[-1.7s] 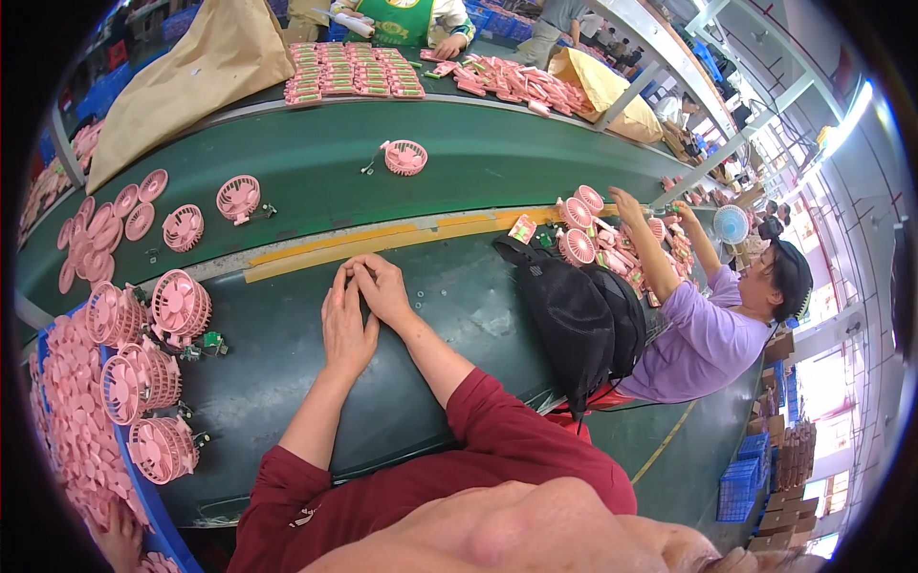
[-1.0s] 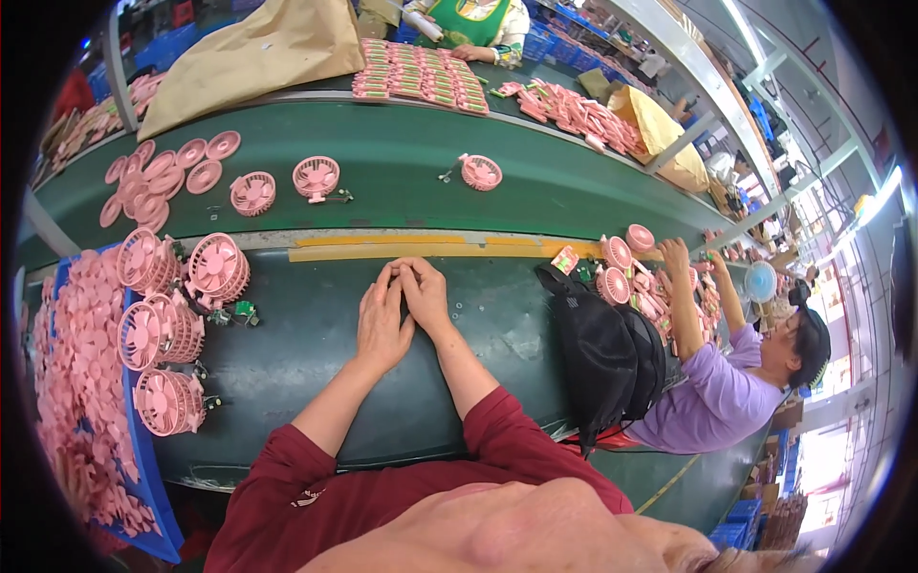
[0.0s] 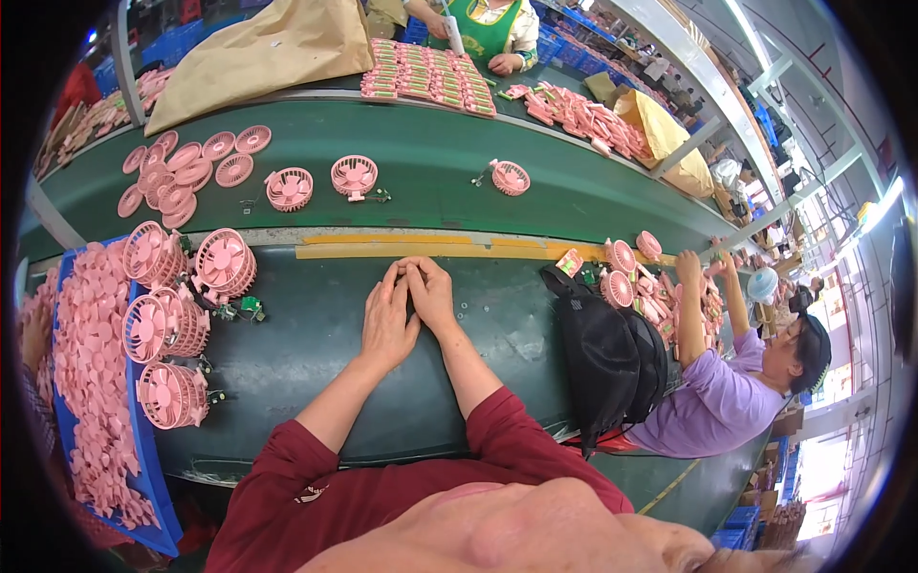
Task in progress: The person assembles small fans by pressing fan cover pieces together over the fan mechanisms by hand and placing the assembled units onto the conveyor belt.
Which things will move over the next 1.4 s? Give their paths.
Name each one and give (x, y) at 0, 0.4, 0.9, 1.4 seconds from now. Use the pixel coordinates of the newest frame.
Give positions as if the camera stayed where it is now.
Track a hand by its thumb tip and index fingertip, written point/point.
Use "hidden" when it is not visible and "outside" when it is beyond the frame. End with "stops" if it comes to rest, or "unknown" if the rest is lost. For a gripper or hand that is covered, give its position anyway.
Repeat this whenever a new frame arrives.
pink fan head with wired circuit board: (509, 178) (509, 178) (495, 162) (329, 170)
right hand: (408, 264)/(400, 262) (450, 208)/(460, 184) (493, 181)/(514, 160) (373, 195)/(379, 161)

